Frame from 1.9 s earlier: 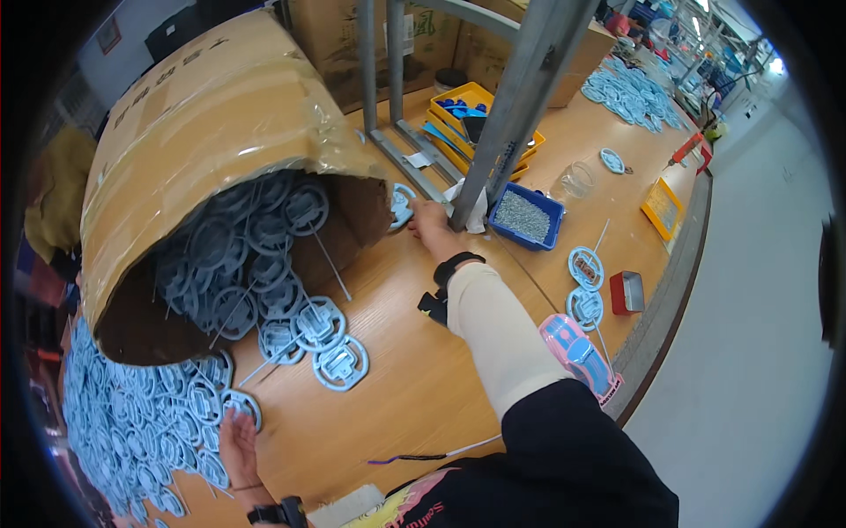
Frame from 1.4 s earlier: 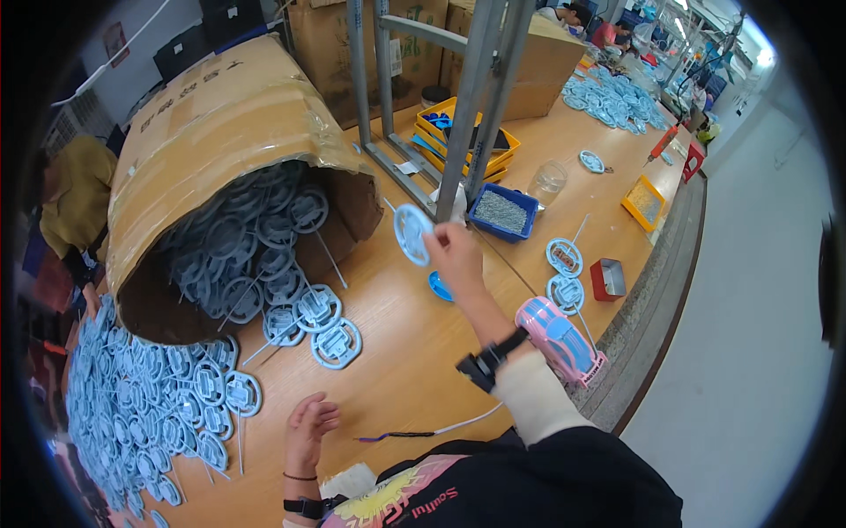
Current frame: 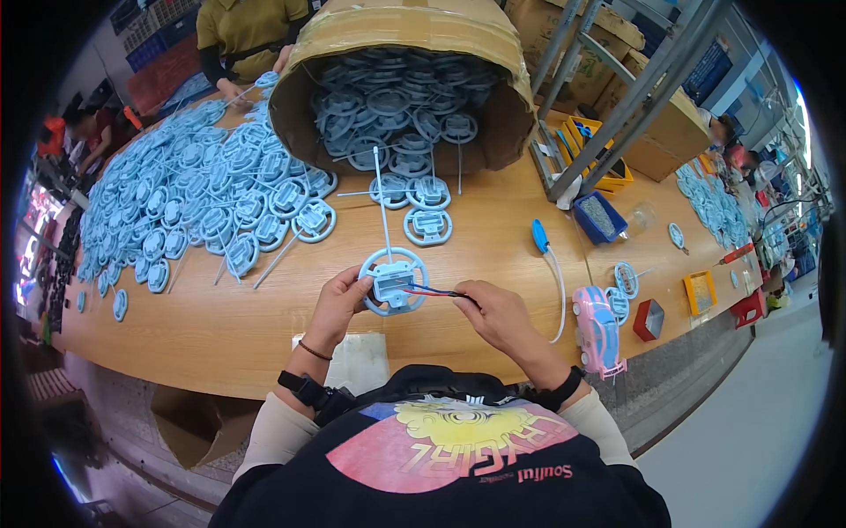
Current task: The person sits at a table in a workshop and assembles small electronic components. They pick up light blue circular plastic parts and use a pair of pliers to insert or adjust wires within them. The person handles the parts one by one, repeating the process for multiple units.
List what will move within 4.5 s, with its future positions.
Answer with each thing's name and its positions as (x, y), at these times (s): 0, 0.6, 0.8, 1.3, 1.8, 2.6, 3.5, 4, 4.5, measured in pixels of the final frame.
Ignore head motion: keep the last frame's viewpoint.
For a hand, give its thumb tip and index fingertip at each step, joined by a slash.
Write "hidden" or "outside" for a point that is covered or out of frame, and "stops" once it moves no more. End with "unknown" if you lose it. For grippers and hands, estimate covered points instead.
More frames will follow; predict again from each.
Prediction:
white test cable with red and blue leads: (558, 335) (556, 335) (562, 334) (548, 339) (540, 332) (557, 291) (534, 304) (540, 314) (540, 316)
light blue steering-wheel remote: (393, 281) (409, 290) (406, 292) (383, 300) (381, 292) hidden hidden hidden hidden
light blue steering-wheel remote: (427, 226) (427, 226) (427, 226) (427, 226) (427, 226) (423, 228) (397, 317) (387, 274) (377, 279)
left hand: (368, 277)/(377, 270) (383, 279)/(393, 273) (377, 279)/(394, 279) (358, 288)/(380, 290) (357, 278)/(368, 275) (397, 223)/(401, 231) (382, 296)/(390, 293) (359, 273)/(367, 265) (347, 271)/(371, 269)
right hand: (460, 302)/(461, 294) (455, 308)/(459, 305) (452, 307)/(458, 305) (421, 318)/(428, 314) (418, 313)/(423, 311) (443, 229)/(444, 235) (423, 292)/(425, 294) (431, 296)/(435, 293) (419, 301)/(422, 300)

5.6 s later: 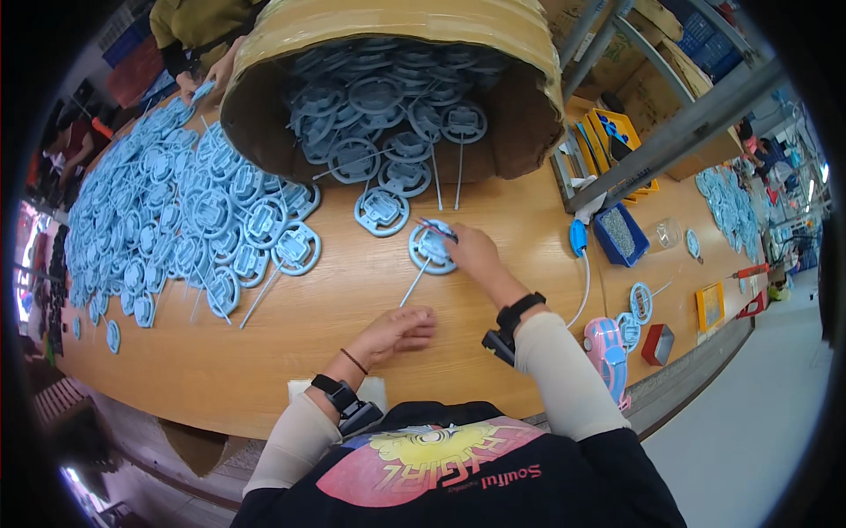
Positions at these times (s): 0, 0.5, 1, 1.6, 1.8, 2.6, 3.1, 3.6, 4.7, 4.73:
white test cable with red and blue leads: (578, 314) (565, 333) (561, 349) (563, 361) (564, 357) (562, 373) (552, 396) (549, 390) (551, 375) (551, 375)
light blue steering-wheel remote: (434, 247) (408, 309) (371, 304) (339, 316) (340, 309) (384, 324) (355, 338) (356, 332) (337, 297) (337, 297)
light blue steering-wheel remote: (296, 247) (296, 247) (296, 247) (296, 247) (296, 247) (296, 247) (296, 247) (296, 247) (224, 269) (227, 265)
left hand: (418, 312)/(428, 311) (379, 310)/(381, 301) (353, 311)/(363, 302) (325, 309)/(328, 298) (318, 308)/(325, 301) (350, 328)/(364, 318) (327, 338)/(351, 326) (328, 328)/(350, 320) (221, 249)/(217, 247) (229, 251)/(217, 247)
right hand: (447, 242)/(453, 234) (419, 287)/(431, 293) (423, 302)/(431, 293) (441, 316)/(449, 312) (457, 300)/(465, 296) (425, 348)/(437, 337) (400, 364)/(411, 355) (401, 360)/(409, 350) (392, 339)/(403, 333) (386, 340)/(398, 333)

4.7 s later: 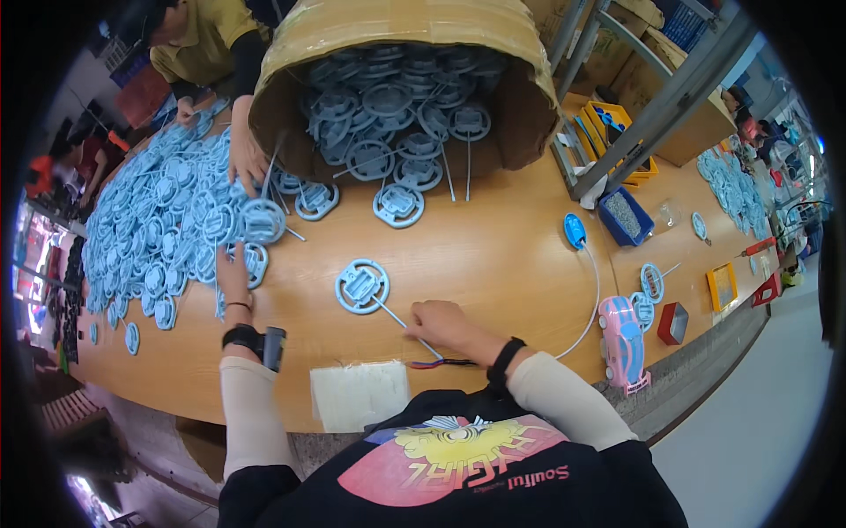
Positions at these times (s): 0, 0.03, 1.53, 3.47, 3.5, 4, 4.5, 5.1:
white test cable with red and blue leads: (568, 351) (568, 351) (568, 351) (458, 343) (457, 345) (599, 358) (584, 382) (582, 389)
light blue steering-wheel remote: (361, 286) (361, 286) (708, 266) (686, 276) stops
light blue steering-wheel remote: (398, 205) (398, 205) (398, 205) (414, 340) (411, 342) (417, 336) (423, 334) (409, 338)
left hand: (249, 243)/(245, 242) (256, 245)/(244, 243) (308, 316)/(298, 299) (419, 324)/(406, 328) (405, 324)/(402, 332) (388, 325)/(395, 319) (394, 318)/(403, 313) (375, 320)/(401, 315)
right hand: (415, 326)/(426, 321) (409, 326)/(420, 321) (707, 275)/(707, 281) (473, 327)/(476, 321) (469, 328)/(473, 322) (461, 339)/(466, 332) (463, 345)/(471, 339) (441, 354)/(448, 345)

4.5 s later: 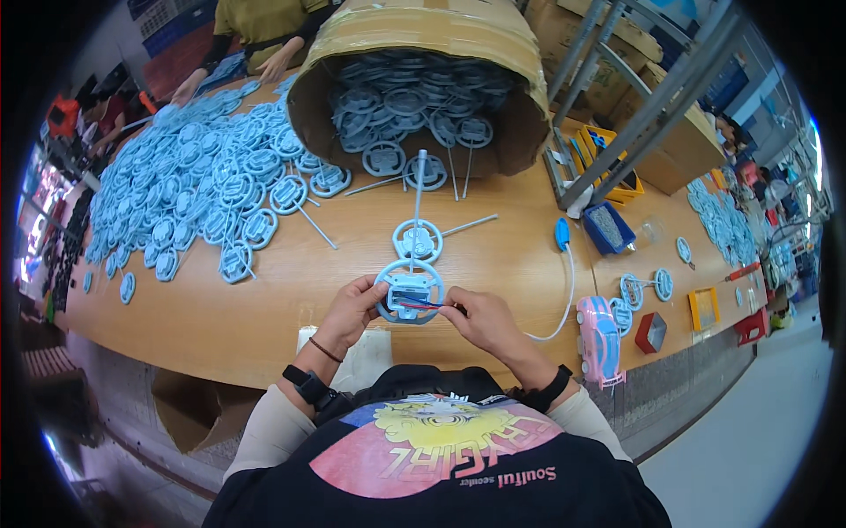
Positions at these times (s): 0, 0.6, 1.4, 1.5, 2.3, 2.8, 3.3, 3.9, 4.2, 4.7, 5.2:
white test cable with red and blue leads: (555, 333) (527, 341) (533, 346) (533, 346) (545, 347) (543, 338) (543, 339) (534, 340) stops
light blue steering-wheel remote: (408, 292) (389, 296) (315, 244) (330, 265) (296, 197) stops
light blue steering-wheel remote: (418, 242) (418, 242) (418, 242) (418, 242) (413, 237) (413, 257) (419, 260) (397, 277) (395, 276) (396, 278) (363, 297)
left hand: (383, 282)/(392, 281) (366, 282)/(390, 283) (295, 232)/(303, 229) (308, 246)/(317, 245) (430, 257)/(425, 235) (390, 241)/(403, 244) (391, 245)/(406, 247) (368, 260)/(392, 263) (367, 260)/(381, 257) (369, 261)/(389, 265) (342, 272)/(357, 281)
right hand: (444, 310)/(452, 307) (423, 319)/(431, 313) (434, 308)/(440, 305) (435, 310)/(441, 306) (456, 303)/(462, 301) (447, 288)/(454, 287) (445, 295)/(453, 292) (426, 301)/(435, 300) (425, 302)/(433, 300) (425, 305)/(433, 301) (415, 316)/(422, 312)

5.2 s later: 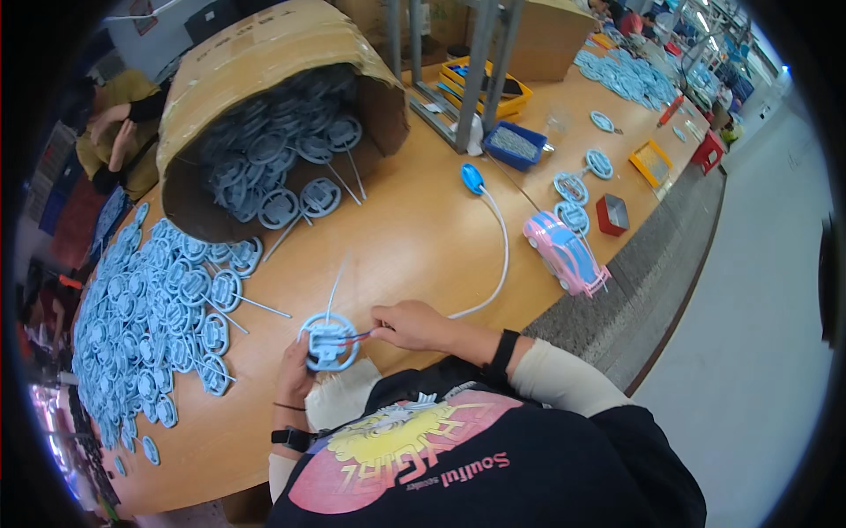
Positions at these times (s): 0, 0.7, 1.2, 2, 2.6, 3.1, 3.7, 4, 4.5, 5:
light blue steering-wheel remote: (328, 342) (222, 285) hidden hidden hidden hidden hidden hidden hidden hidden
bunch of light blue steering-wheel remotes: hidden (261, 149) (261, 149) (291, 181) (311, 202) (334, 236) (322, 251) stops
light blue steering-wheel remote: hidden hidden hidden hidden (348, 197) (391, 253) (395, 252) (398, 255) (366, 290) (353, 367)
left hand: (298, 331)/(316, 329) (269, 283)/(256, 263) (221, 289)/(214, 272) (237, 236)/(226, 230) (281, 192)/(266, 180) (322, 227)/(299, 209) (332, 278)/(320, 304) (364, 322)/(351, 309) (340, 297)/(364, 305) (327, 372)/(336, 364)
right hand: (377, 334)/(383, 325) (410, 328)/(411, 322) (392, 288)/(395, 290) (377, 147)/(383, 146) (370, 159)/(374, 156) (366, 189)/(364, 186) (430, 248)/(437, 243) (423, 276)/(430, 254) (384, 310)/(386, 296) (433, 328)/(434, 319)

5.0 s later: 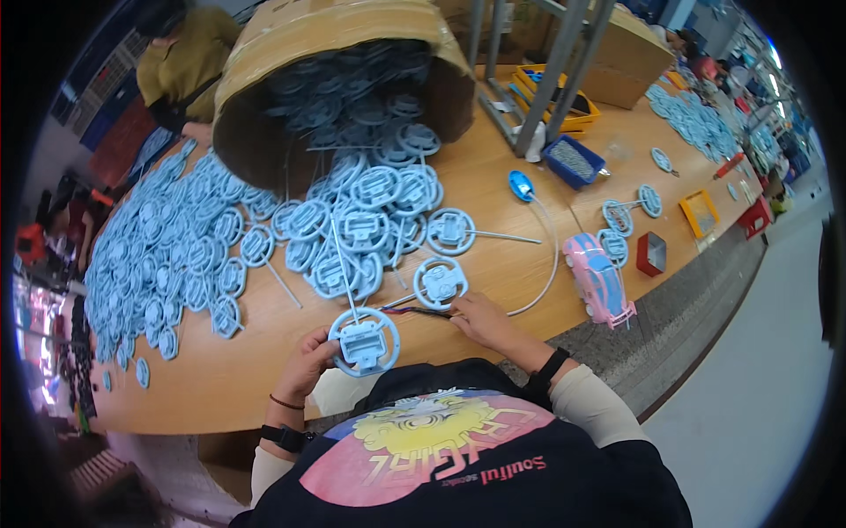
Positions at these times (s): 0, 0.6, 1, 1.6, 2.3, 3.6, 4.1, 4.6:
white test cable with red and blue leads: (529, 306) (525, 303) (525, 289) (526, 288) (499, 307) (479, 316) (503, 306) (545, 305)
light blue steering-wheel remote: (364, 341) (319, 307) (356, 298) (352, 303) (337, 320) hidden hidden hidden
light blue steering-wheel remote: hidden hidden hidden hidden hidden (256, 291) (320, 296) (351, 289)
left hand: (337, 340)/(347, 334) (295, 316)/(302, 307) (327, 305)/(335, 295) (322, 306)/(333, 297) (312, 313)/(335, 309) (241, 274)/(242, 275) (292, 306)/(291, 292) (319, 297)/(327, 284)
right hand: (451, 321)/(454, 312) (422, 318)/(421, 309) (409, 302)/(408, 295) (404, 303)/(403, 294) (384, 325)/(383, 318) (371, 315)/(376, 309) (368, 305)/(377, 300) (401, 300)/(407, 294)

